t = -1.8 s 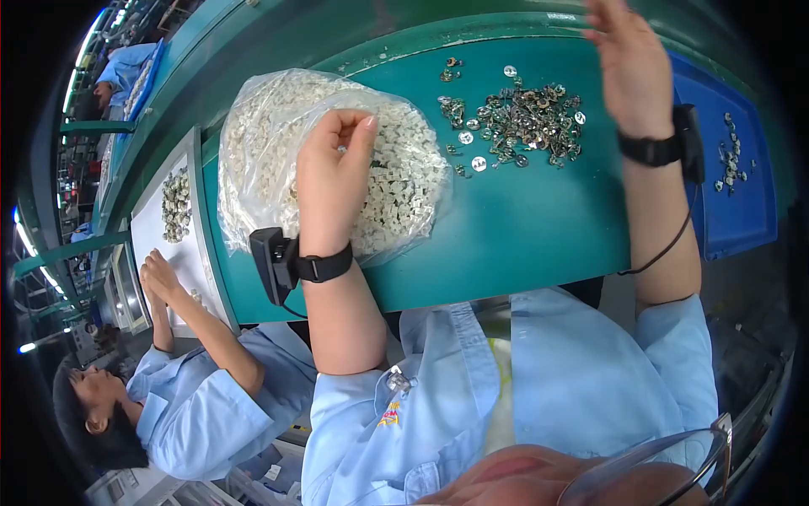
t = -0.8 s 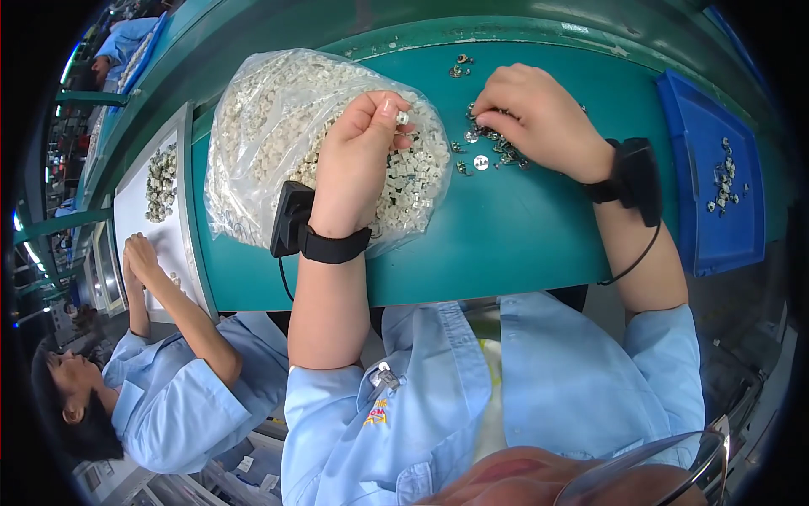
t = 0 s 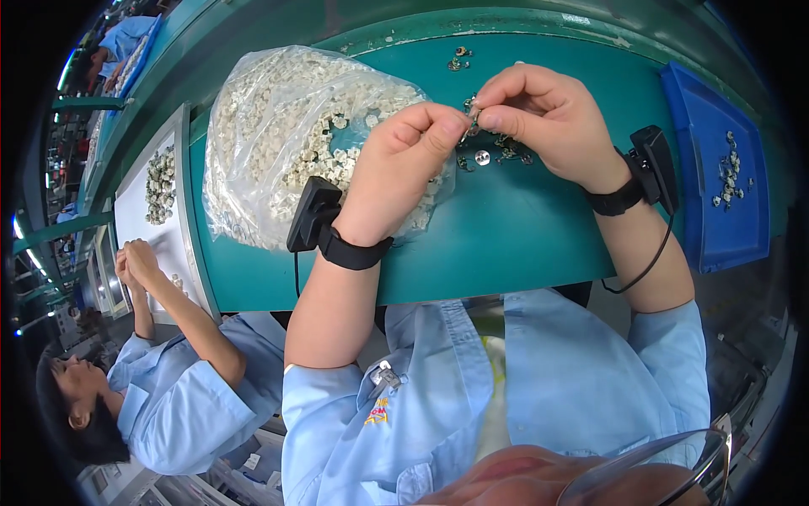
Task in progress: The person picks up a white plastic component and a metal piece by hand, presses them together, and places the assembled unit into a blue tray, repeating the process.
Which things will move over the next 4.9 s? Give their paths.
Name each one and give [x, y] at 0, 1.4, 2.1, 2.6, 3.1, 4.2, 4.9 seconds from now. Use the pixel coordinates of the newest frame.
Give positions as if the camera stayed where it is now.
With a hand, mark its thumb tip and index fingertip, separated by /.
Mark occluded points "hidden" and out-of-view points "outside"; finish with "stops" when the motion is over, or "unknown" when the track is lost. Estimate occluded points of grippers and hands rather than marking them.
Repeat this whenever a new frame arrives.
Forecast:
white plastic component: hidden hidden hidden [480, 101] [485, 92] hidden [473, 118]
small metal piece: [471, 119] [448, 122] [487, 175] [434, 104] [446, 111] [454, 112] [459, 115]
left hand: [458, 125]/[467, 128] [455, 137]/[455, 108] [488, 186]/[499, 164] [426, 113]/[430, 88] [441, 116]/[449, 98] [448, 122]/[450, 100] [450, 131]/[449, 109]
right hand: [490, 120]/[478, 104] [478, 145]/[474, 133] [472, 145]/[462, 119] [486, 118]/[472, 89] [492, 106]/[474, 81] [496, 111]/[474, 79] [479, 130]/[471, 105]

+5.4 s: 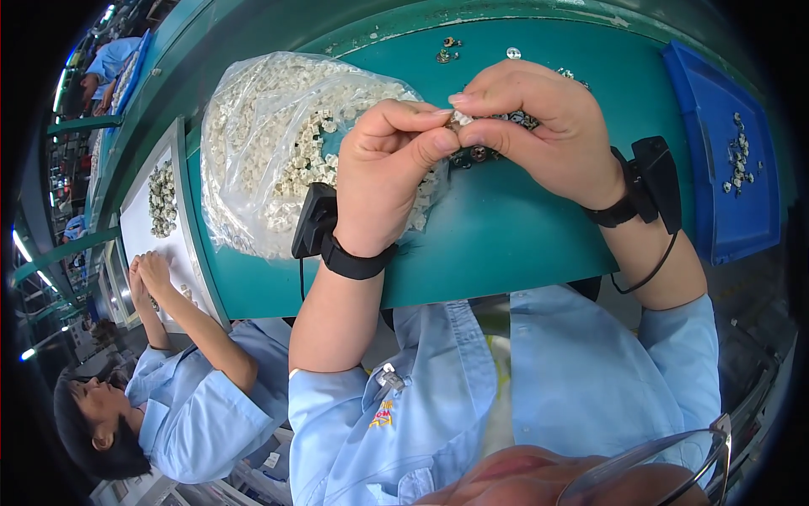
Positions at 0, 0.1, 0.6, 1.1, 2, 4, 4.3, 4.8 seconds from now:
white plastic component: [463, 118] [458, 119] [452, 126] [436, 117] [456, 136] hidden hidden hidden
small metal piece: [450, 123] [450, 124] [446, 124] [448, 130] [452, 142] hidden hidden hidden
left hand: [449, 141]/[438, 122] [449, 144]/[437, 124] [447, 144]/[435, 127] [427, 124]/[428, 116] [431, 124]/[440, 98] [379, 138]/[367, 114] [373, 140]/[364, 117] [421, 120]/[422, 92]
right hand: [475, 130]/[464, 105] [475, 132]/[459, 111] [475, 135]/[465, 124] [463, 135]/[454, 115] [463, 149]/[455, 119] [730, 81]/[718, 57] [555, 8]/[542, 7] [489, 106]/[486, 86]

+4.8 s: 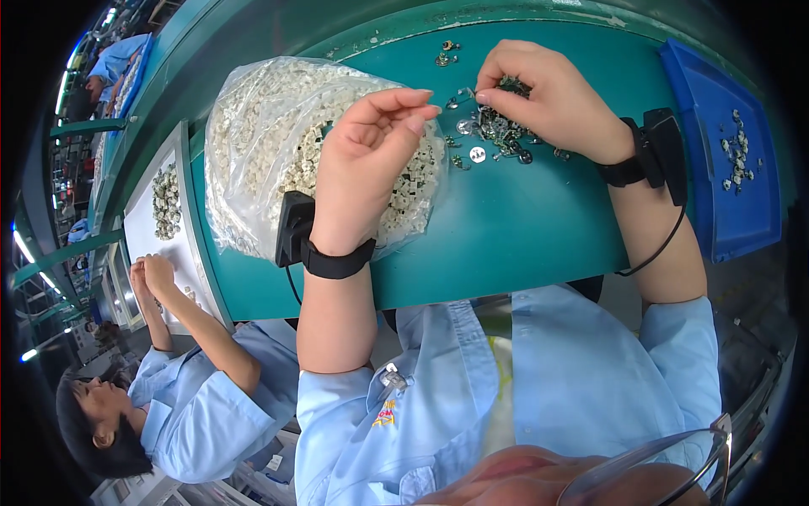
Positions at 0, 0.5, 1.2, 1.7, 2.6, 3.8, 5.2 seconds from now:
white plastic component: hidden hidden [409, 143] hidden hidden [465, 103] [470, 110]
small metal piece: hidden hidden [463, 125] [458, 119] [436, 116] [416, 104] [450, 121]
left hand: [421, 122]/[422, 94] [406, 103]/[419, 91] [467, 138]/[447, 114] [452, 134]/[455, 117] [445, 130]/[426, 104] [417, 124]/[409, 89] [444, 136]/[439, 107]
right hand: [488, 108]/[485, 88] [486, 100]/[492, 91] [480, 122]/[471, 111] [477, 131]/[470, 107] [482, 116]/[473, 107] [475, 117]/[467, 101] [481, 122]/[480, 108]

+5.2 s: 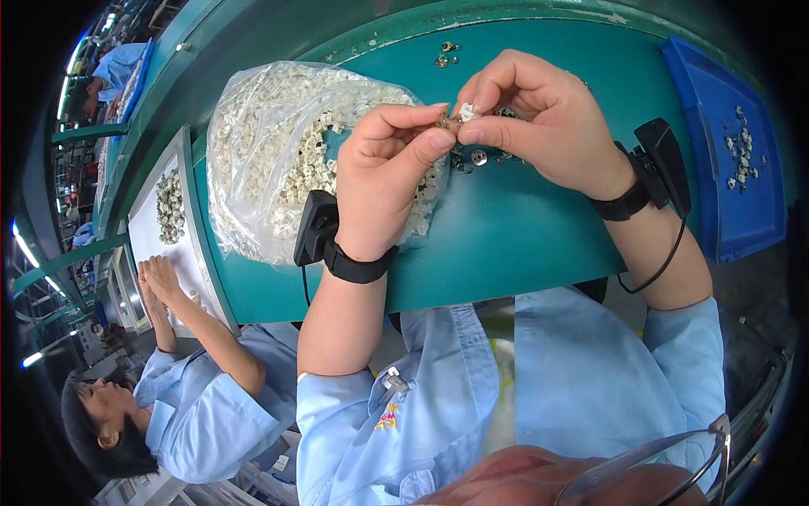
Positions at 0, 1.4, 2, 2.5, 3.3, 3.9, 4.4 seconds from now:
white plastic component: [468, 113] [452, 118] [443, 118] [448, 120] [449, 125] [451, 129] [456, 130]
small metal piece: [447, 124] [447, 127] [444, 129] [446, 130] hidden hidden [455, 140]
left hand: [442, 140]/[436, 110] [444, 143]/[435, 119] [445, 142]/[433, 125] [447, 141]/[438, 125] [447, 143]/[442, 127] [433, 129]/[439, 122] [433, 131]/[441, 130]
right hand: [479, 125]/[477, 111] [470, 136]/[463, 120] [473, 136]/[463, 129] [472, 134]/[461, 123] [471, 140]/[451, 128] [475, 140]/[457, 127] [476, 141]/[463, 128]

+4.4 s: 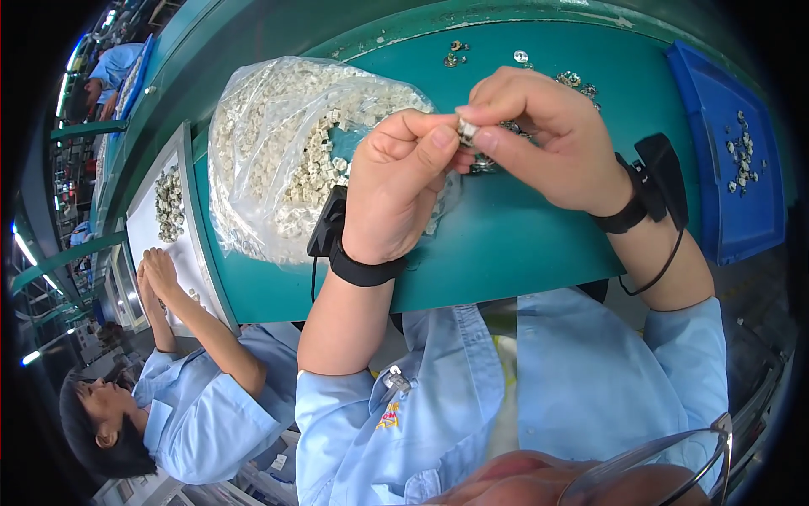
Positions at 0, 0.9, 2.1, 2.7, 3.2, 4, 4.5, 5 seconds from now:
white plastic component: [466, 130] [475, 136] [479, 148] [462, 138] [467, 152] hidden hidden hidden
small metal piece: [465, 140] [476, 149] [479, 158] [457, 155] [464, 169] hidden hidden hidden
left hand: [443, 131]/[451, 130] [453, 143]/[460, 139] [454, 148]/[465, 146] [439, 131]/[453, 137] [443, 129]/[475, 134] [380, 132]/[369, 106] [381, 137]/[380, 115] [467, 138]/[458, 109]
right hand: [486, 141]/[474, 129] [493, 148]/[480, 138] [499, 154]/[487, 140] [477, 158]/[477, 128] [476, 164]/[477, 134] [724, 66]/[707, 42] [486, 97]/[476, 78] [489, 102]/[480, 94]

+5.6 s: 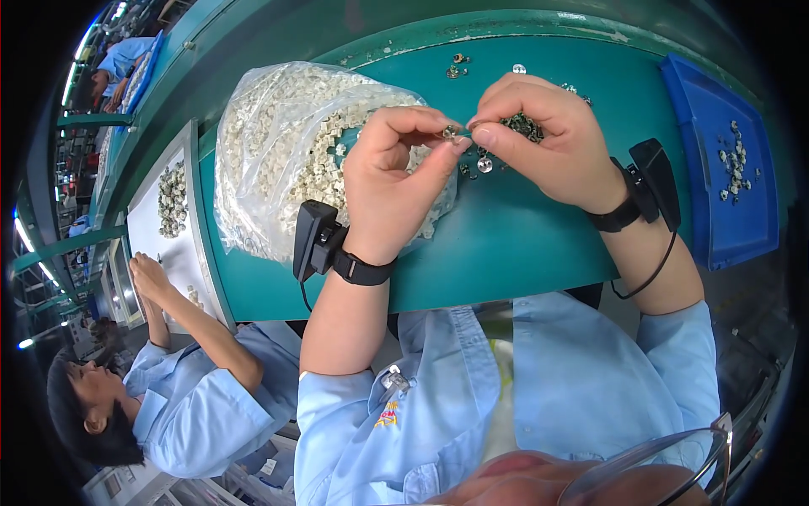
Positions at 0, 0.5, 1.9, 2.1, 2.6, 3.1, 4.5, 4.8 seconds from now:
white plastic component: hidden hidden [462, 138] [470, 105] [471, 117] [479, 149] [462, 137] [461, 140]
small metal piece: [450, 132] [430, 126] [418, 108] [427, 112] [441, 122] [465, 152] [455, 139] [455, 143]
left hand: [459, 149]/[444, 116] [437, 145]/[431, 113] [422, 123]/[416, 94] [430, 125]/[426, 98] [444, 136]/[436, 110] [465, 163]/[465, 135] [453, 153]/[446, 133] [458, 158]/[439, 149]
right hand: [487, 134]/[485, 128] [466, 174]/[456, 154] [475, 148]/[464, 139] [482, 122]/[467, 113] [473, 133]/[467, 115] [482, 185]/[497, 146] [478, 150]/[471, 131] [483, 148]/[472, 136]

